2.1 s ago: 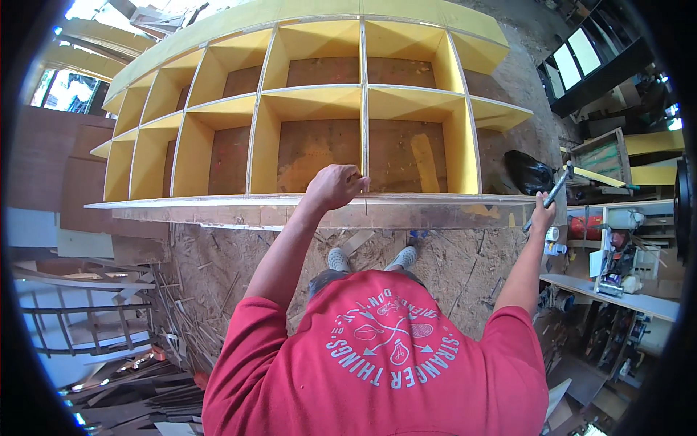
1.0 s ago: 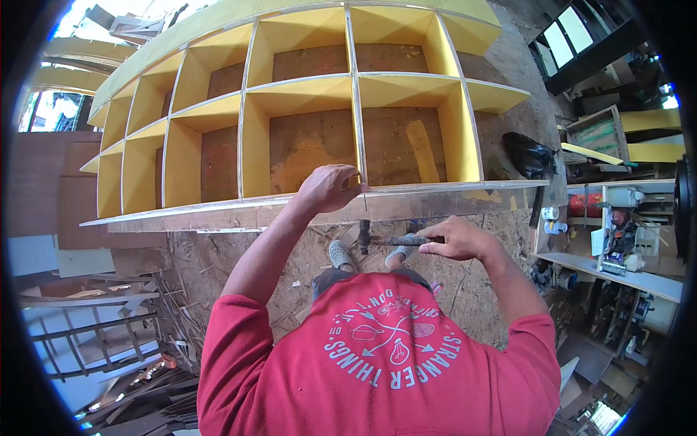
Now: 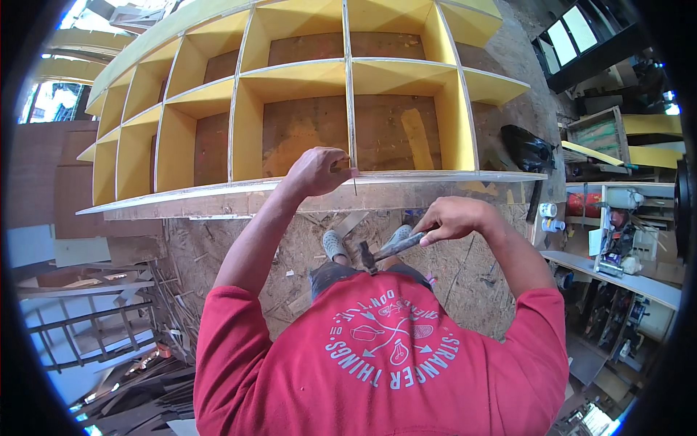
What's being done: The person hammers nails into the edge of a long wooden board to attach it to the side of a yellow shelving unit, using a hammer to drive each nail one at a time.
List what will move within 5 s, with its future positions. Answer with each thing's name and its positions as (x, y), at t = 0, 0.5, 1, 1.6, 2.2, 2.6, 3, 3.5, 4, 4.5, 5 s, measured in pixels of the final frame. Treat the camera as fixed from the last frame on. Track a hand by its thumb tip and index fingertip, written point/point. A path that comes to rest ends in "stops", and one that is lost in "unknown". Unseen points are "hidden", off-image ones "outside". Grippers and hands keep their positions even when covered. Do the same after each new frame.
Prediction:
hammer with metal head: (393, 249) (398, 230) (391, 237) (386, 248) (385, 215) (417, 189) (381, 237) (344, 237) (326, 213) (328, 256) (331, 223)
left hand: (357, 174)/(342, 163) (358, 189)/(340, 163) (343, 187)/(341, 165) (346, 192)/(356, 187) (345, 193)/(356, 187) (344, 187)/(357, 182) (345, 167)/(365, 167) (354, 160)/(361, 163) (361, 157)/(368, 162) (366, 162)/(372, 166) unknown
right hand: (425, 246)/(415, 235) (427, 246)/(420, 233) (419, 253)/(415, 238) (419, 258)/(417, 240) (417, 227)/(410, 211) (407, 223)/(405, 216) (355, 250)/(347, 242) (316, 233)/(309, 220) (306, 216)/(300, 204) (316, 238)/(313, 223) (311, 219)/(301, 211)

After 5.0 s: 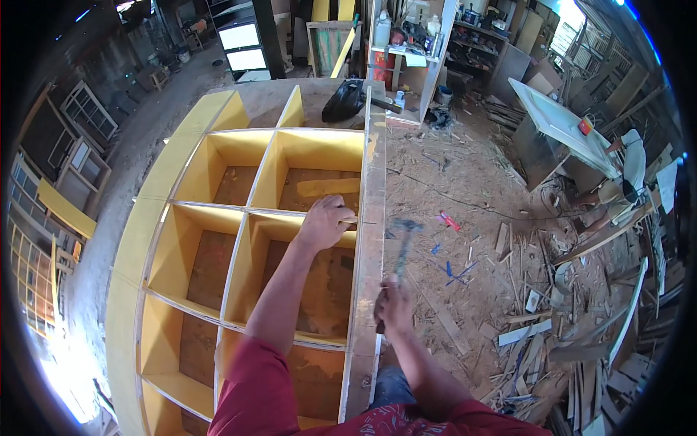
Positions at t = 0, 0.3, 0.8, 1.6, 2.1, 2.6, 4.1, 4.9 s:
hammer with metal head: (400, 257) (391, 261) (429, 268) (405, 259) (384, 260) (423, 265) (383, 255) (369, 264)
right hand: (394, 276)/(384, 288) (384, 278)/(375, 291) (416, 275)/(401, 282) (398, 277)/(385, 289) (376, 278)/(371, 295) (403, 273)/(389, 285) (380, 277)/(372, 292) (367, 281)/(362, 293)

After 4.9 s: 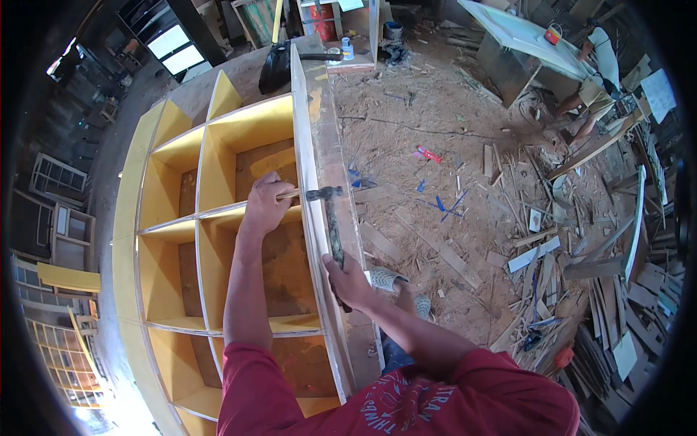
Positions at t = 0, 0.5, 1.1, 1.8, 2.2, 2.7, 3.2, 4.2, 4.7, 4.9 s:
hammer with metal head: (332, 231) (366, 202) (337, 133) (297, 140) (348, 159) (361, 161) (351, 170) (348, 186) stops
left hand: (287, 197)/(291, 191) (282, 193)/(282, 169) (246, 172)/(248, 166) (345, 215)/(355, 211) (346, 214)/(348, 216) (339, 211)/(334, 215) (334, 214)/(325, 225) stops
right hand: (333, 251)/(335, 264) (367, 240)/(375, 249) (354, 174)/(363, 173) (319, 124)/(321, 126) (354, 131)/(349, 134) (372, 135)/(362, 136) (359, 146)/(353, 145) (353, 158)/(350, 163) (348, 161)/(342, 168) (353, 160)/(348, 168)

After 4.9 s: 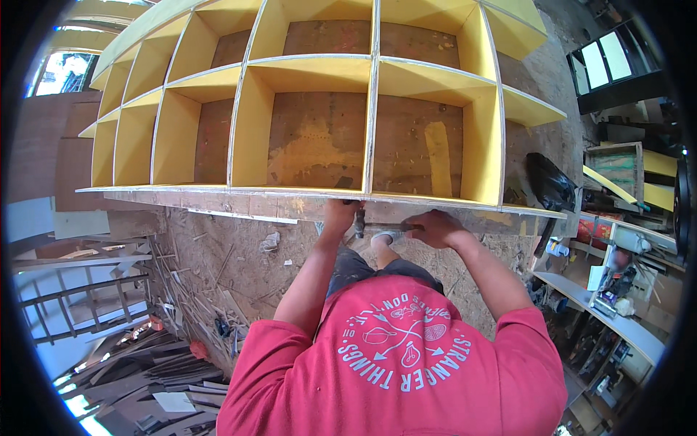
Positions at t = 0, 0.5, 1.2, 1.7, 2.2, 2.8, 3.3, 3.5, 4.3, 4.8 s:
hammer with metal head: (384, 227) (388, 243) (383, 266) (384, 235) (375, 266) (386, 248) (385, 222) (384, 274) (372, 245) (371, 237)
left hand: (362, 203)/(357, 193) (347, 203)/(344, 199) (308, 174)/(315, 189) (306, 174)/(316, 189) (301, 173)/(312, 188) (302, 173)/(313, 187) (301, 172)/(312, 187) (302, 172)/(313, 186) (293, 168)/(310, 179) (293, 164)/(311, 180)
right hand: (409, 245)/(406, 234) (414, 251)/(410, 241) (412, 272)/(400, 257) (413, 256)/(400, 244) (403, 265)/(389, 252) (415, 252)/(400, 242) (415, 243)/(400, 233) (412, 274)/(393, 267) (399, 254)/(385, 240) (395, 250)/(382, 235)

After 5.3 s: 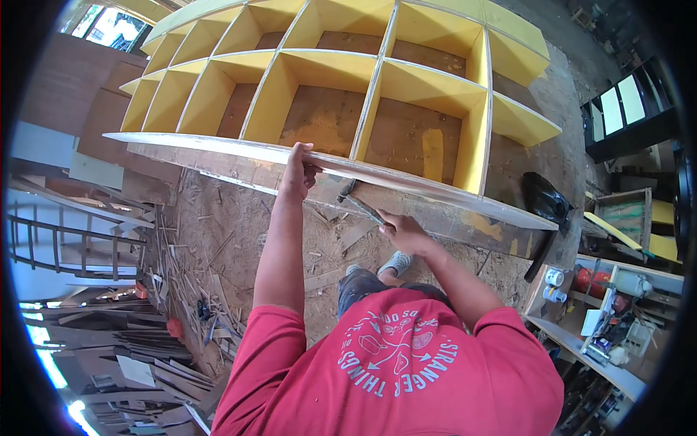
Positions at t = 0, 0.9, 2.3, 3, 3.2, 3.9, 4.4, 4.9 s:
hammer with metal head: (366, 207) (335, 238) (375, 206) (358, 252) (368, 240) (358, 253) (375, 204) (363, 255)
right hand: (381, 227)/(380, 210) (355, 253)/(346, 235) (385, 233)/(377, 215) (385, 261)/(366, 250) (394, 249)/(380, 238) (389, 249)/(375, 236) (396, 230)/(381, 214) (395, 261)/(376, 252)

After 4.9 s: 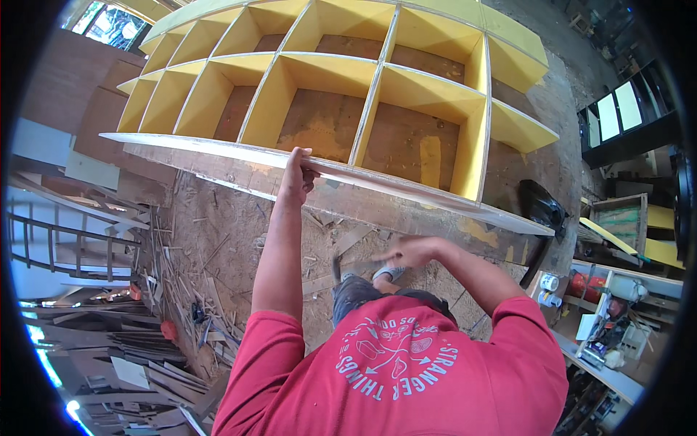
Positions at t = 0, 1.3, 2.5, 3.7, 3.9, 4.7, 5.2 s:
hammer with metal head: (360, 263) (357, 260) (379, 234) (405, 241) (399, 233) (386, 232) (372, 228)
left hand: (304, 148)/(315, 168) (305, 148)/(314, 168) (303, 172)/(318, 180) (347, 205)/(351, 205) (347, 202)/(348, 200) (353, 186)/(354, 186) (353, 186)/(353, 185)
right hand: (392, 268)/(373, 259) (391, 252)/(377, 239) (400, 255)/(397, 239) (408, 255)/(415, 249) (406, 251)/(413, 247) (410, 252)/(411, 241) (399, 241)/(395, 227)

